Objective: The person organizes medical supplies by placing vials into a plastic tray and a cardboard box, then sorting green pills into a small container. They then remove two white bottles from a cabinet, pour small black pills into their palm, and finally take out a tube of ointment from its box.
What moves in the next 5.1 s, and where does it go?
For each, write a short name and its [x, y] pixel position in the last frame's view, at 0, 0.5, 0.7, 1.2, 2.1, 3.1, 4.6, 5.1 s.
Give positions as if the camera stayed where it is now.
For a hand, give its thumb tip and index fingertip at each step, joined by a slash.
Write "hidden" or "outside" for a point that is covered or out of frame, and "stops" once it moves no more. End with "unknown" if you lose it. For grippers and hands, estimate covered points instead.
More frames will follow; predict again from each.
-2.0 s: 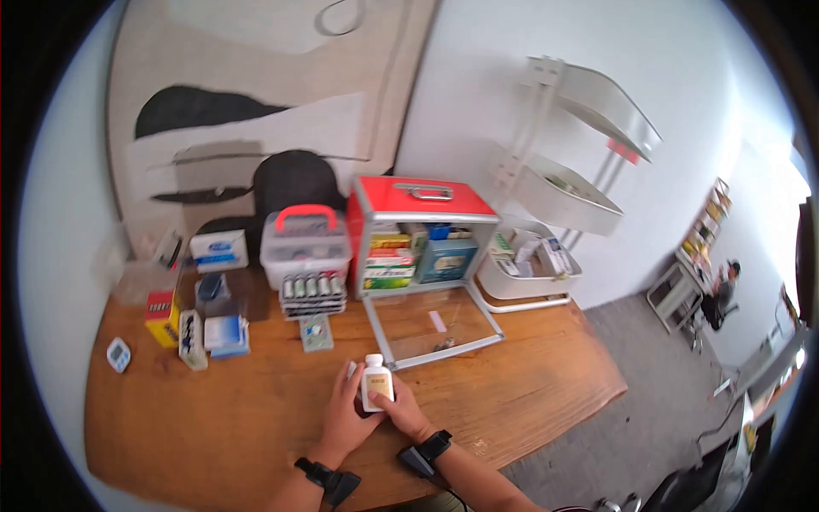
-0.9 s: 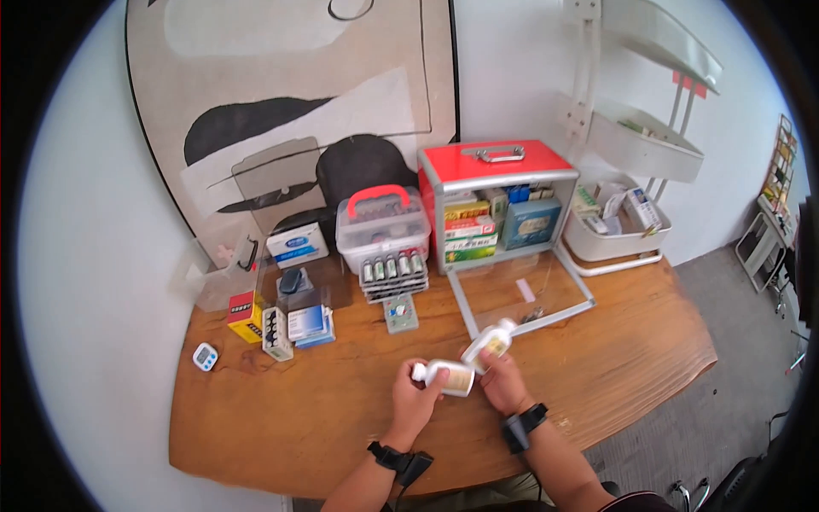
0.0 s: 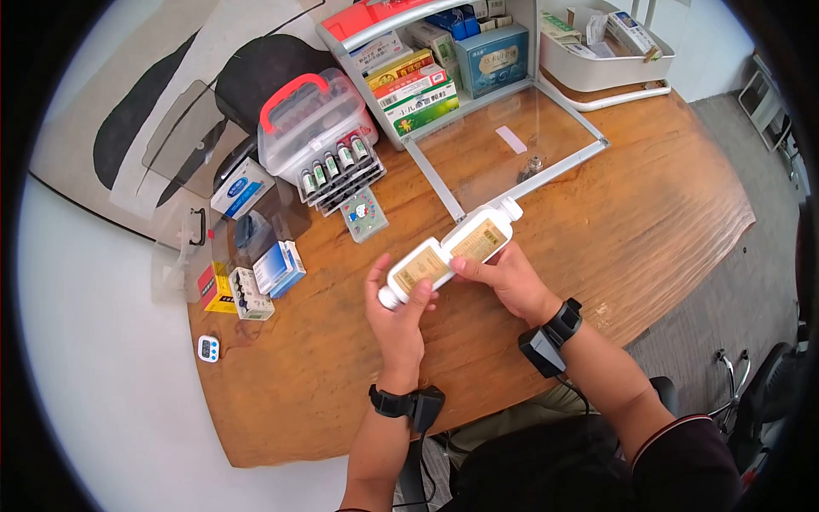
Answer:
white pill bottle with gold label: [479, 237] [454, 267] [457, 273] [455, 277] [473, 316] [456, 330] [456, 302] [457, 301]
white pill bottle with gold label: [417, 271] [385, 283] [387, 284] [401, 287] stops
white bottle cap: [509, 209] [454, 250] [454, 262] [447, 271] [445, 288] [439, 321] [436, 294] [441, 302]
left hand: [425, 280]/[394, 259] [383, 277]/[367, 264] [392, 277]/[376, 264] [414, 280]/[400, 264] [444, 300]/[437, 283] [425, 302]/[427, 298] [447, 311]/[412, 274] [461, 315]/[429, 274]
right hand: [459, 257]/[451, 247] [439, 287]/[447, 266] [440, 287]/[450, 261] [439, 294]/[444, 262] [456, 325]/[446, 317] [453, 369]/[436, 348] [450, 336]/[438, 302] [448, 338]/[432, 304]

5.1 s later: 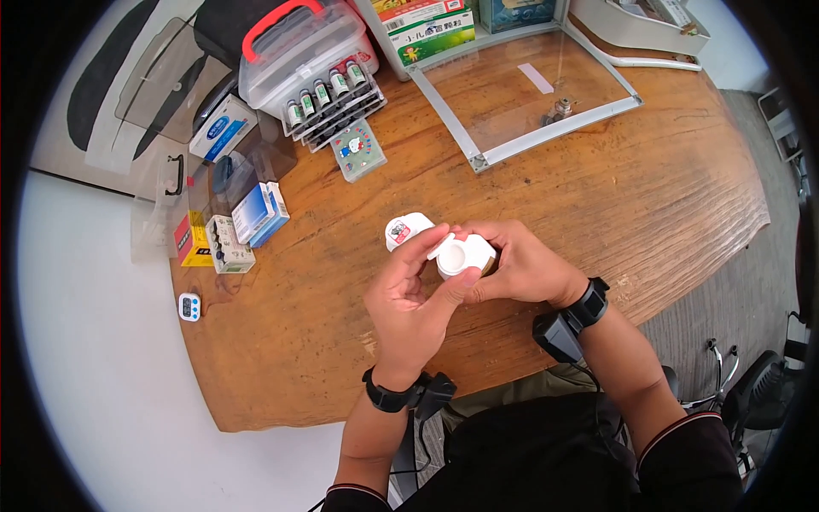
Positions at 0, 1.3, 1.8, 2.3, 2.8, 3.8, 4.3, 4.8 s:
white pill bottle with gold label: [470, 257] [473, 266] [469, 271] [469, 269] [471, 267] [479, 259] [472, 245] [470, 233]
white bottle cap: [450, 257] [449, 259] [447, 266] [443, 270] [445, 264] [411, 268] [339, 231] [359, 194]
left hand: [475, 276]/[437, 221] [487, 293]/[453, 235] [470, 281]/[453, 238] [475, 285]/[450, 244] [484, 294]/[456, 238] [416, 278]/[394, 247] [345, 226]/[334, 220] [391, 239]/[354, 207]
right hand: [457, 303]/[438, 259] [463, 309]/[446, 277] [462, 317]/[439, 279] [459, 319]/[437, 281] [461, 316]/[436, 273] [462, 305]/[445, 267] [452, 284]/[443, 245] [451, 268]/[443, 231]

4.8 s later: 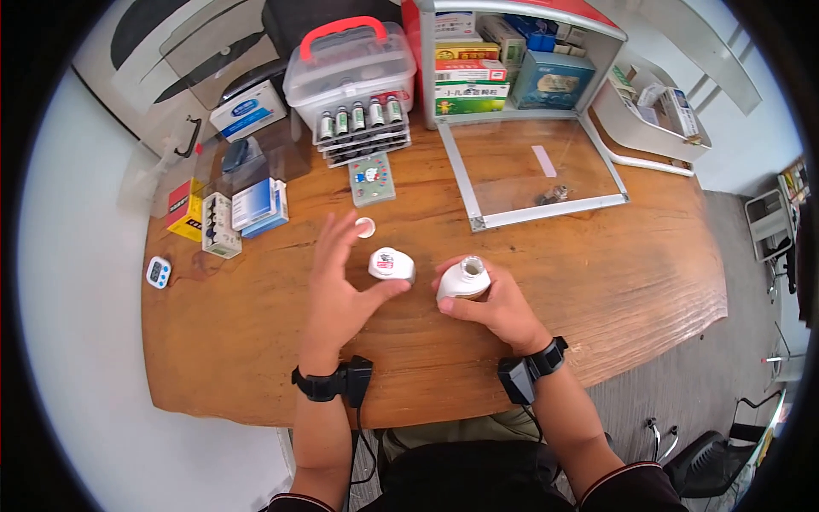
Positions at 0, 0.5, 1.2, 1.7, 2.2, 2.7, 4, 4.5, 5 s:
white pill bottle with gold label: [462, 282] [461, 283] [432, 300] [426, 300] [430, 298] [430, 296] [459, 277] [457, 261] [456, 263]
white pill bottle with gold label: [393, 266] [390, 228] [386, 221] stops
left hand: [393, 270]/[367, 232] [392, 258]/[373, 223] [364, 257]/[394, 253] [370, 259]/[397, 258] [373, 260]/[401, 257] [375, 262]/[400, 261] [352, 258]/[383, 247] [336, 256]/[378, 241] [338, 257]/[390, 243]
right hand: [440, 307]/[438, 274] [438, 308]/[438, 278] [418, 325]/[423, 274] [418, 325]/[431, 273] [427, 319]/[444, 262] [433, 318]/[449, 261] [472, 293]/[450, 256] [441, 293]/[460, 249] [438, 282]/[462, 247]

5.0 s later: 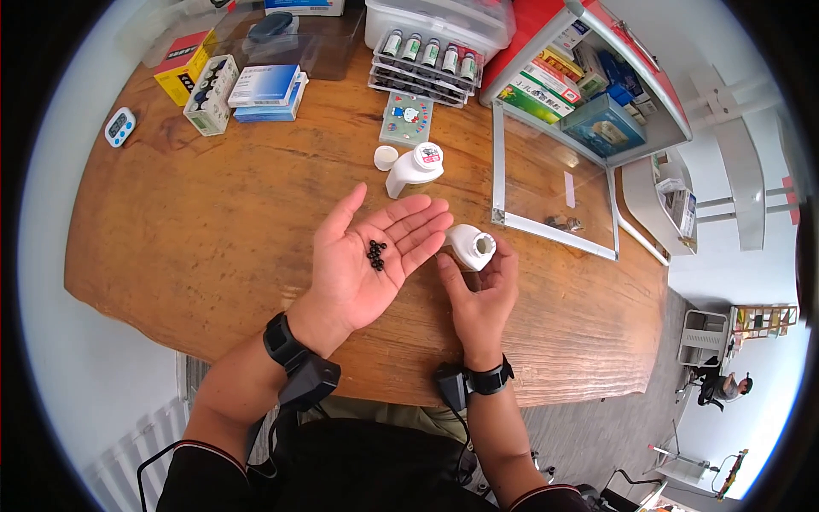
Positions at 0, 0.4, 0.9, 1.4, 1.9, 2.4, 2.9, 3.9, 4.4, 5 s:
bunch of small black pills: [376, 255] [376, 255] [379, 262] [380, 259] [379, 256] [379, 259] [388, 256] [389, 263] stops
left hand: [356, 185]/[423, 197] [335, 176]/[431, 189] [340, 181]/[443, 203] [345, 182]/[427, 200] [348, 182]/[423, 197] [353, 184]/[428, 203] [365, 181]/[438, 204] [387, 205]/[438, 210] [378, 199]/[423, 210] [379, 201]/[428, 220]
right hand: [445, 258]/[480, 234] [486, 290]/[507, 275] [382, 285]/[394, 268] outside outside [492, 261]/[502, 250] [490, 254]/[496, 241] [383, 257]/[390, 233] [523, 252]/[522, 241] [491, 250]/[498, 227]

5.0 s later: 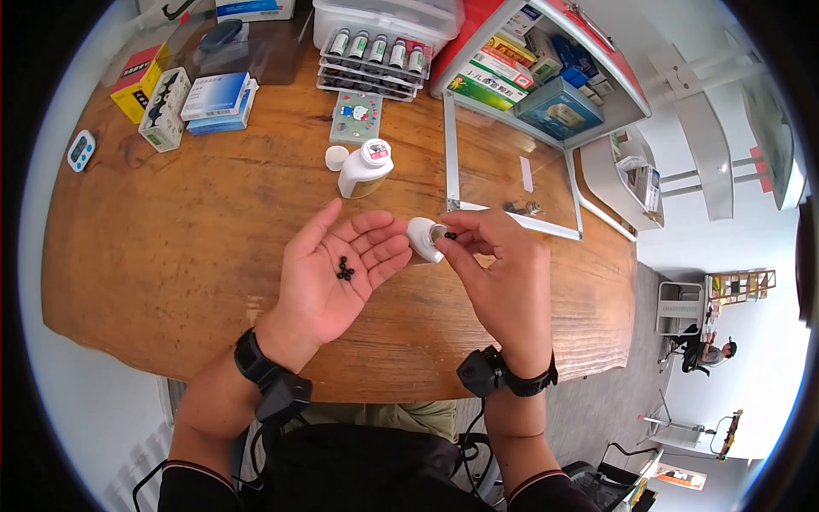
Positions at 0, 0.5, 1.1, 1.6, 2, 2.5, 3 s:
bunch of small black pills: [344, 269] [345, 270] [339, 274] [347, 284] [352, 283] [335, 275] [400, 262]
right hand: [445, 241]/[451, 218] [449, 243]/[448, 218] [345, 286]/[336, 257] [350, 294]/[348, 277] [349, 292]/[353, 276] [348, 289]/[342, 273] [403, 270]/[405, 254]

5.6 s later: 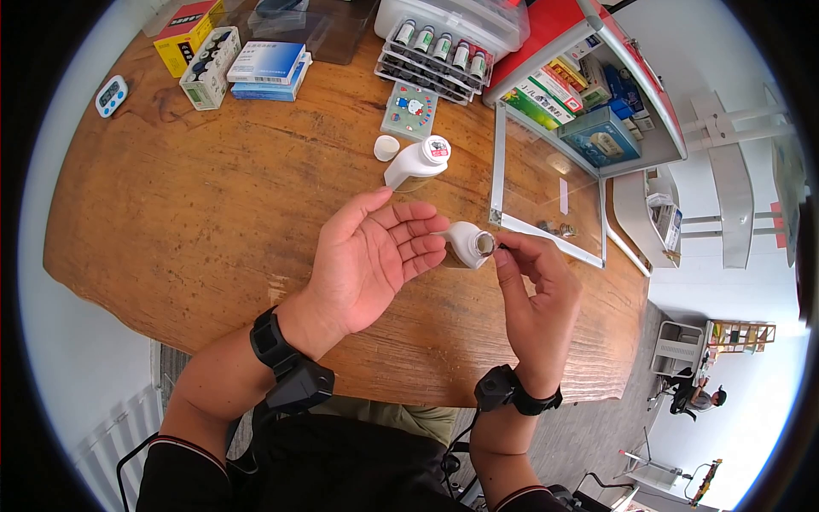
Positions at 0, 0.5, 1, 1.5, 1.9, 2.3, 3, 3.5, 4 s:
white pill bottle with gold label: [468, 244] [468, 244] [468, 244] [468, 244] [468, 244] [467, 247] [489, 237] [474, 243] [428, 268]
right hand: [502, 254]/[504, 237] [502, 253]/[504, 229] [497, 254]/[501, 227] [492, 248]/[504, 225] [505, 242]/[522, 224] [448, 260]/[477, 234] [491, 243]/[506, 214] [463, 271]/[464, 229] [428, 294]/[437, 256]

